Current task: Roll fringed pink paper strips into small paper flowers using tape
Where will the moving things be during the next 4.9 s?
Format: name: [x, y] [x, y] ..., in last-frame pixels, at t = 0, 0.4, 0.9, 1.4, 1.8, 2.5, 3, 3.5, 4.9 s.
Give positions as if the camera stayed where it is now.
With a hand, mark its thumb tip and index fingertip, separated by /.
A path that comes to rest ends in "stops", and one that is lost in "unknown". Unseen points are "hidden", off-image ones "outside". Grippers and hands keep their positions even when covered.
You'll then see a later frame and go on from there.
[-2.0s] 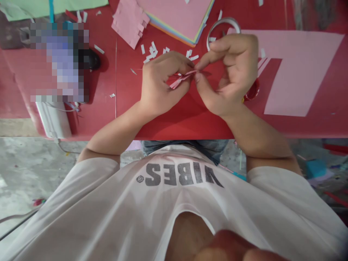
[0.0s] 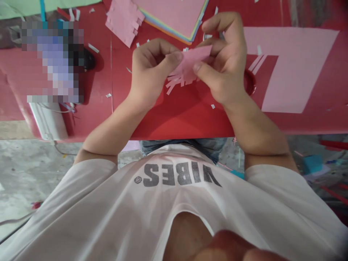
fringed pink paper square: [188, 66] [194, 50] [192, 67] [198, 93] stops
white tape roll: [219, 33] [219, 33] [219, 33] [224, 19] [215, 26] [209, 37] [212, 39] [202, 50] [231, 35]
left hand: [185, 52]/[178, 61] [174, 57]/[169, 62] [191, 69]/[179, 56] [196, 85]/[197, 55] [194, 86]/[202, 36] [185, 71]/[173, 17] [190, 72]/[193, 62] [164, 41]/[166, 55] [191, 81]/[206, 59]
right hand: [196, 72]/[208, 34] [206, 60]/[219, 27] [221, 42]/[219, 28] [206, 52]/[213, 46] [200, 59]/[202, 64] [195, 66]/[198, 70] [195, 70]/[193, 76] [193, 70]/[197, 79] [202, 67]/[212, 82]

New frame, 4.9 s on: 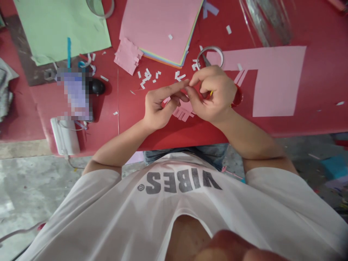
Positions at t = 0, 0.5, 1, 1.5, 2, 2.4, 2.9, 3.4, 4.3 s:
left hand: [181, 99]/[190, 82] [182, 102]/[190, 79] [176, 92]/[184, 72] [166, 79]/[178, 66] [184, 105]/[189, 72] [187, 109]/[191, 79] [181, 94]/[187, 81] [163, 79]/[181, 75] [179, 99]/[187, 75]
right hand: [188, 88]/[199, 97] [189, 87]/[198, 94] [191, 83]/[198, 83] [203, 60]/[205, 54] [190, 79]/[186, 79] [189, 80]/[189, 82] [191, 81]/[192, 82] [190, 79]/[189, 79] [194, 78]/[195, 78]

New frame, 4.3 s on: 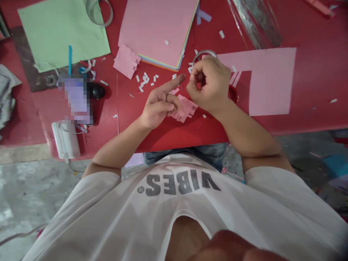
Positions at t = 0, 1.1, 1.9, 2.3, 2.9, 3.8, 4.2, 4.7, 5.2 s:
left hand: [176, 100]/[183, 77] [176, 98]/[185, 82] [163, 86]/[176, 81] [171, 96]/[182, 81] [175, 98]/[186, 82] [161, 81]/[176, 81] [162, 82]/[178, 82] [166, 84]/[181, 85] [186, 108]/[186, 94]
right hand: [190, 80]/[191, 80] [186, 84]/[190, 85] [182, 84]/[178, 81] [184, 82]/[181, 84] [187, 81]/[190, 84] [185, 83]/[179, 78] [183, 83]/[181, 79] [190, 77]/[188, 77] [190, 76]/[188, 73]

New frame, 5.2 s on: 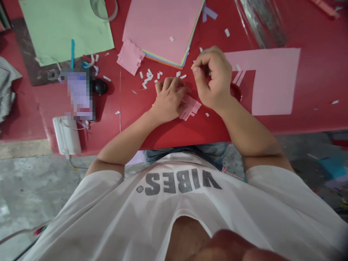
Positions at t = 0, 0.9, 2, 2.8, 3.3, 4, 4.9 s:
fringed pink paper square: [188, 107] [176, 74] [175, 84] stops
left hand: [189, 106]/[190, 92] [163, 70]/[167, 74] [183, 86]/[182, 86] [180, 86]/[185, 84] [181, 87]/[183, 84] [179, 88]/[177, 85] [181, 84]/[179, 87]
right hand: [197, 72]/[194, 70] [192, 80]/[205, 43] [193, 89]/[194, 60] [187, 89]/[185, 82] [183, 88]/[185, 84] stops

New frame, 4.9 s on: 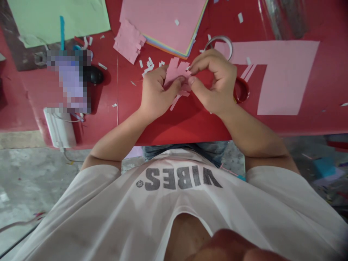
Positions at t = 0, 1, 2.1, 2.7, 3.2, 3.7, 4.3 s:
fringed pink paper square: [178, 75] [183, 65] [177, 70] [183, 71] [184, 69] [157, 48] [160, 53]
narrow pink paper strip: [177, 98] [177, 98] [177, 98] [177, 98] [177, 98] [177, 98] [178, 87]
left hand: [185, 76]/[183, 80] [176, 67]/[174, 72] [175, 62]/[171, 66] [179, 68]/[174, 69] [184, 71]/[181, 72] [150, 46]/[149, 50] [157, 50]/[149, 65]
right hand: [188, 81]/[192, 79] [194, 70]/[197, 54] [183, 81]/[185, 77] [187, 75]/[192, 73] [192, 67]/[196, 74] [184, 86]/[184, 78] [182, 93]/[189, 92]

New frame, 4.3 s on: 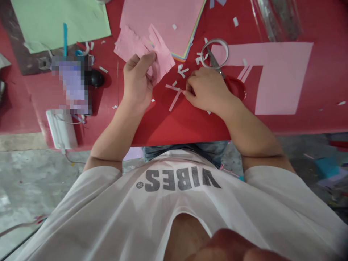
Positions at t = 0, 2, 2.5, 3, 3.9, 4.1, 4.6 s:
fringed pink paper square: [159, 57] [168, 91] [179, 85] [183, 91] [187, 101] [187, 101] [184, 89]
narrow pink paper strip: [176, 88] [183, 78] [196, 65] [192, 73] [190, 83] [190, 84] [187, 69]
left hand: [155, 53]/[148, 67] [171, 93]/[173, 72] [179, 89]/[174, 74] [182, 91]/[174, 81] [186, 104]/[181, 92] [187, 103]/[180, 92] [190, 85]/[174, 83]
right hand: [180, 94]/[187, 93] [186, 81]/[184, 78] [205, 52]/[203, 51] [191, 71]/[194, 65] [189, 79]/[189, 74] [188, 80]/[188, 74] [194, 74]/[193, 72]

